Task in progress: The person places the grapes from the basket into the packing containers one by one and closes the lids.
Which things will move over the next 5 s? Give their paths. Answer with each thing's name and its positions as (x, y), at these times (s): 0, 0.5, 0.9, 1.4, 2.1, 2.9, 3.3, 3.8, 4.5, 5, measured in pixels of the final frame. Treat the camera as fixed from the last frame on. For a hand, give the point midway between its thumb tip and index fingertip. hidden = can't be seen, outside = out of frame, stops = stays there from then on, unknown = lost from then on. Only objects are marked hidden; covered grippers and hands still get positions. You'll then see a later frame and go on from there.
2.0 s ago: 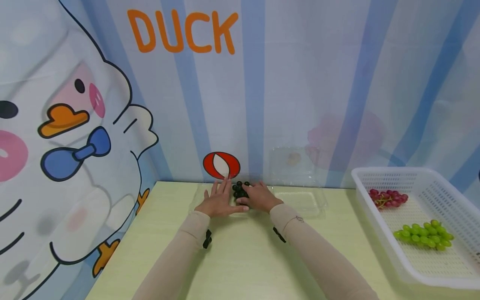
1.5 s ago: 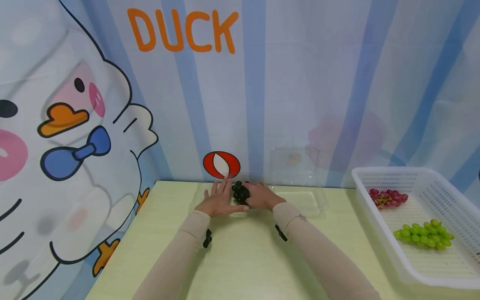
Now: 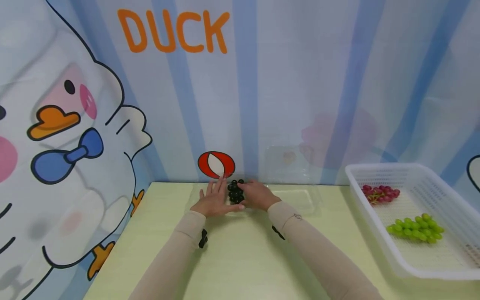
right hand: (238, 191) (240, 191) (237, 191) (243, 190) (267, 183) (300, 176) (315, 174) (332, 174) (348, 177) (358, 180)

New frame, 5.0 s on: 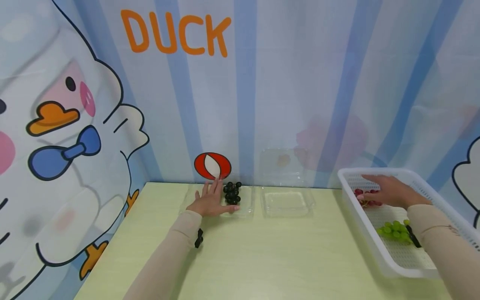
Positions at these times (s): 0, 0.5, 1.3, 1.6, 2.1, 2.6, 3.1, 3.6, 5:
right hand: (350, 184) (355, 191) (358, 196) (358, 197) (360, 201) stops

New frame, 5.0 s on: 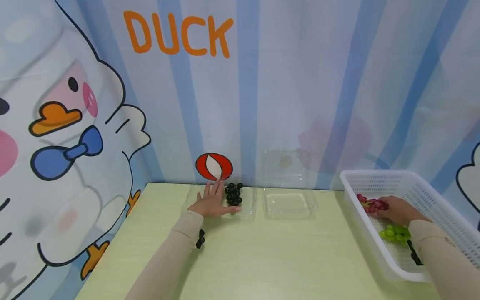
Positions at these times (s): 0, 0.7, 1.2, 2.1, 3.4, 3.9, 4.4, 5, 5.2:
bunch of red grapes: (374, 205) (375, 202) (375, 198) (372, 189) (364, 179) (360, 177) (356, 175) (351, 172) (348, 171)
right hand: (363, 205) (366, 205) (365, 203) (362, 196) (354, 186) (349, 185) (346, 183) (344, 180) (342, 180)

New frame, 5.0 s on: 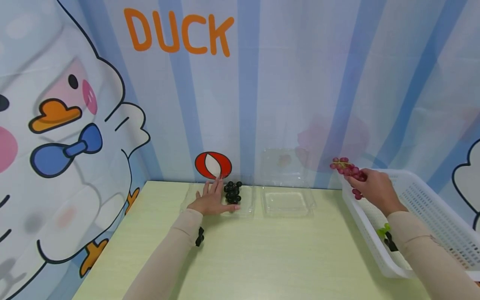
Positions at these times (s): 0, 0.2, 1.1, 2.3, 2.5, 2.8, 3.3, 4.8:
bunch of red grapes: (349, 171) (346, 171) (342, 167) (325, 161) (321, 159) (316, 161) (310, 162) (301, 167)
right hand: (342, 179) (340, 179) (334, 176) (319, 169) (316, 169) (311, 170) (305, 172) (298, 175)

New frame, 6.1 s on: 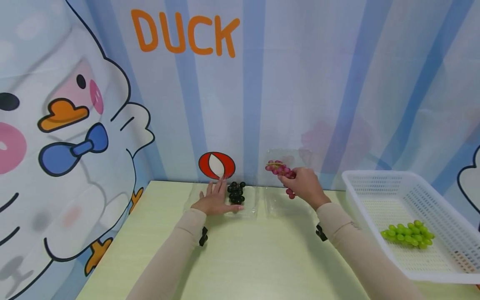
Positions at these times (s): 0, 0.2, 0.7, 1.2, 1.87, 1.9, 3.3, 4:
bunch of red grapes: (283, 172) (280, 171) (269, 176) (261, 178) (253, 181) (253, 181) (244, 185) (246, 190)
right hand: (279, 179) (276, 179) (266, 182) (259, 184) (251, 186) (251, 186) (242, 193) (245, 190)

